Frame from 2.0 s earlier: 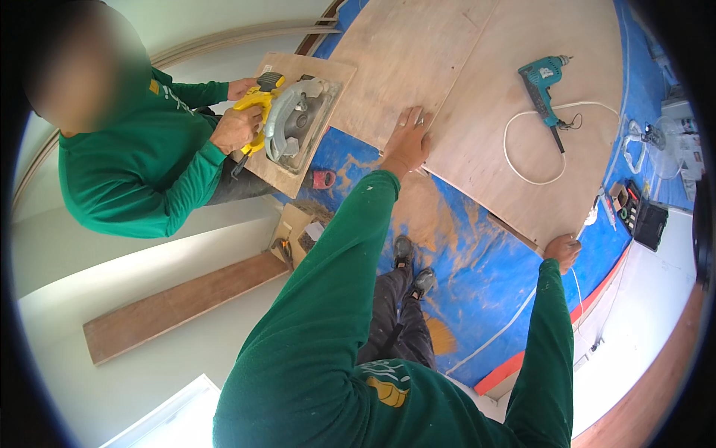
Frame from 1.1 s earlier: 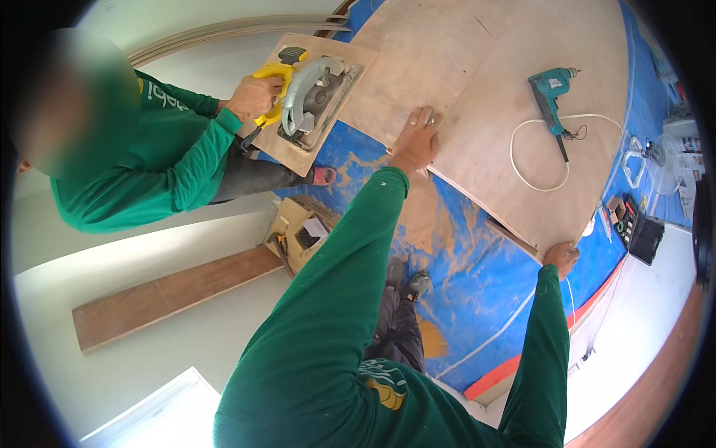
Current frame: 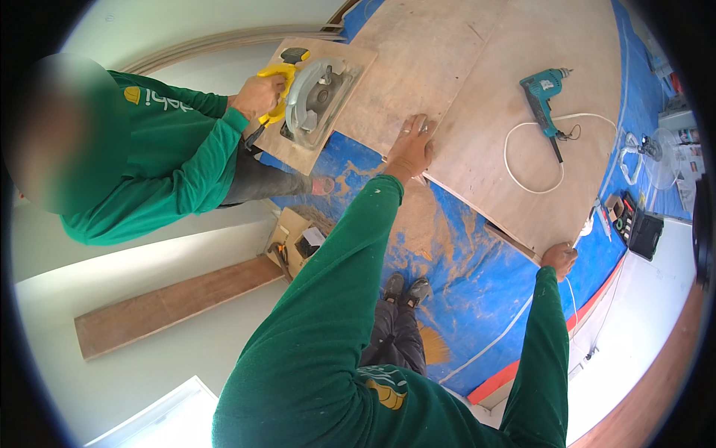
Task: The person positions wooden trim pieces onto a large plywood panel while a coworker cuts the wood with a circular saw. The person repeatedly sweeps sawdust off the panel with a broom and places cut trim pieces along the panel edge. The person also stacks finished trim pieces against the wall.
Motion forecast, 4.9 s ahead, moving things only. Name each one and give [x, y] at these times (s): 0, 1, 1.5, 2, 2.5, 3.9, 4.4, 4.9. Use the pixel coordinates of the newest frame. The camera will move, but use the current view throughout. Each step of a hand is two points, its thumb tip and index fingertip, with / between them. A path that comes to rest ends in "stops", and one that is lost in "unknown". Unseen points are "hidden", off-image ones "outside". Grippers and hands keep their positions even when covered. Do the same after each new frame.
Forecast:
long narrow plywood strip: hidden hidden hidden hidden [346, 85] [346, 85] [355, 58] [362, 50]
left hand: [430, 144]/[434, 121] [419, 165]/[421, 142] [416, 190]/[416, 168] [421, 195]/[421, 176] [431, 187]/[435, 168] [310, 148]/[320, 146] [334, 139]/[340, 139] [337, 124]/[337, 133]
right hand: [571, 241]/[573, 249] [564, 255]/[568, 261] [554, 272]/[565, 275] [450, 236]/[465, 218] [417, 182]/[427, 166] [408, 153]/[429, 140] stops

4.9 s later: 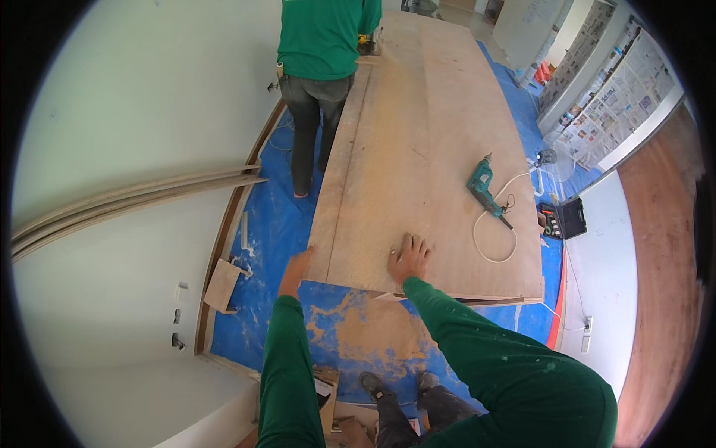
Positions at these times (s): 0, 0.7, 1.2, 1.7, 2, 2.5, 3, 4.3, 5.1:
long narrow plywood strip: [338, 168] [342, 140] [347, 125] [344, 121] [344, 122] [342, 122] [343, 120] stops

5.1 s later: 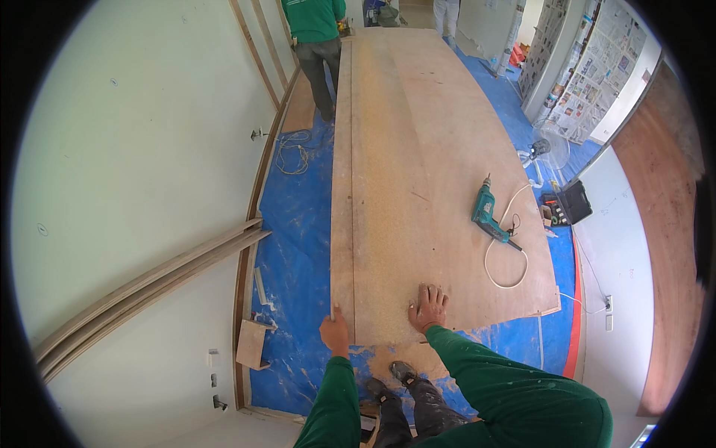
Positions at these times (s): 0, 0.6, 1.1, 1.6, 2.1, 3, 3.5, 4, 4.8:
long narrow plywood strip: [342, 183] [342, 180] [343, 181] [345, 211] [323, 263] [127, 417] [47, 286] [60, 306] [94, 306]
left hand: [337, 306]/[336, 322] [337, 307]/[336, 320] [337, 307]/[337, 323] [340, 326]/[342, 342] [301, 380]/[299, 391] unknown
right hand: [414, 304]/[425, 285] [414, 304]/[424, 285] [415, 304]/[425, 285] [415, 306]/[425, 285] [418, 301]/[428, 281] [244, 269]/[227, 253] [111, 257]/[105, 254] [81, 289]/[80, 286] [192, 370]/[182, 348]

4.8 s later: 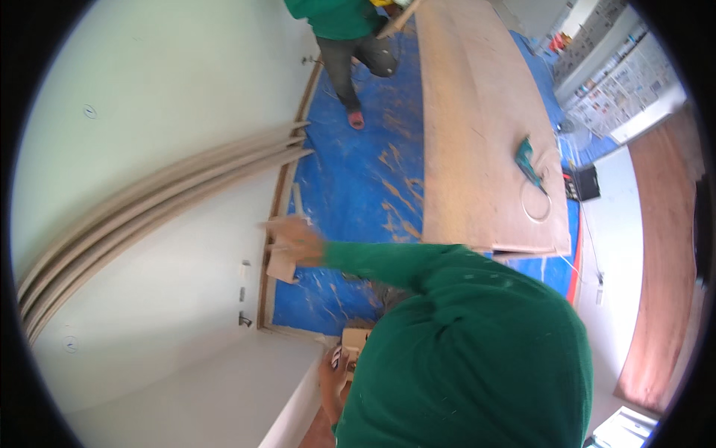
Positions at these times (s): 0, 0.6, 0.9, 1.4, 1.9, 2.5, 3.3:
left hand: [344, 354]/[339, 349] [400, 298]/[397, 293] [419, 309]/[415, 307] [484, 298]/[481, 294] [473, 325]/[468, 325] [528, 353]/[521, 359] [549, 381]/[548, 382]
right hand: [275, 250]/[267, 225] [526, 280]/[530, 273] [529, 261]/[529, 251] [560, 248]/[565, 241] [542, 255]/[549, 237] [548, 252]/[538, 239] [562, 337]/[556, 335]

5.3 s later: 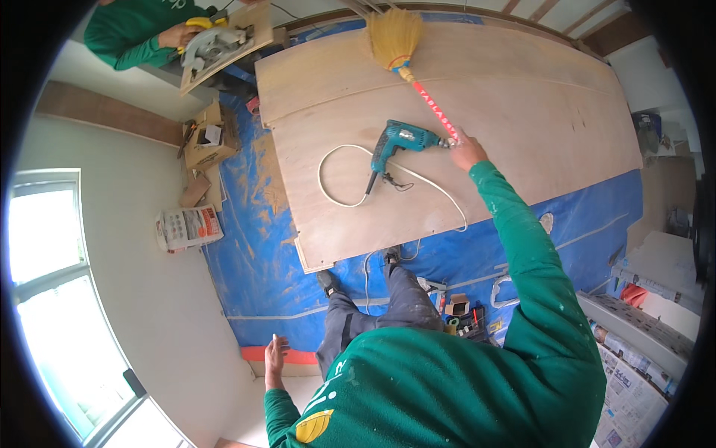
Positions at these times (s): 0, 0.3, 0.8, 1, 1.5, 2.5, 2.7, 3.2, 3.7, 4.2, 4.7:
straw broom with red handle: [403, 69] [311, 93] [259, 149] [282, 159] [482, 101] [615, 89] [625, 92] [634, 100] [659, 128] [614, 165] [446, 392]
left hand: [273, 334]/[285, 339] [269, 363]/[285, 365] [211, 330]/[229, 322] [267, 298]/[275, 293] [485, 184]/[482, 169] [505, 151]/[483, 115] [510, 158]/[490, 132] [544, 224]/[534, 213] [546, 259]/[532, 268] [523, 284]/[518, 283] [397, 320]/[388, 309]
right hand: [454, 140]/[458, 129] [380, 150]/[384, 135] [304, 188]/[307, 189] [328, 219]/[330, 196] [488, 168]/[486, 165] [615, 134]/[613, 132] [624, 132]/[622, 130] [625, 123]/[624, 122] [620, 140]/[619, 136] [612, 203]/[612, 197] [500, 250]/[494, 244]

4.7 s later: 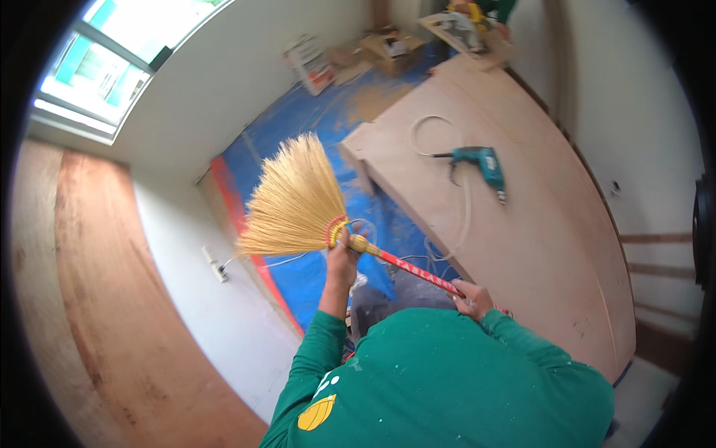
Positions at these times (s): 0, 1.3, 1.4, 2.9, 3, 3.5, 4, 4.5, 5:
straw broom with red handle: [345, 236] [234, 74] [238, 74] [264, 31] stops
left hand: [346, 230]/[349, 223] [239, 84]/[240, 81] [241, 83]/[241, 80] [359, 58]/[361, 63] [353, 65]/[356, 68] [315, 46]/[314, 46] [313, 39]/[315, 39] [312, 42]/[311, 45] [287, 40]/[283, 41]
right hand: [453, 297]/[455, 288] [332, 124]/[337, 125] [331, 121]/[337, 122] [378, 163]/[389, 175] [377, 157]/[389, 166] [391, 130]/[404, 138] [386, 115]/[402, 127] [373, 102]/[388, 107] [447, 91]/[449, 104]

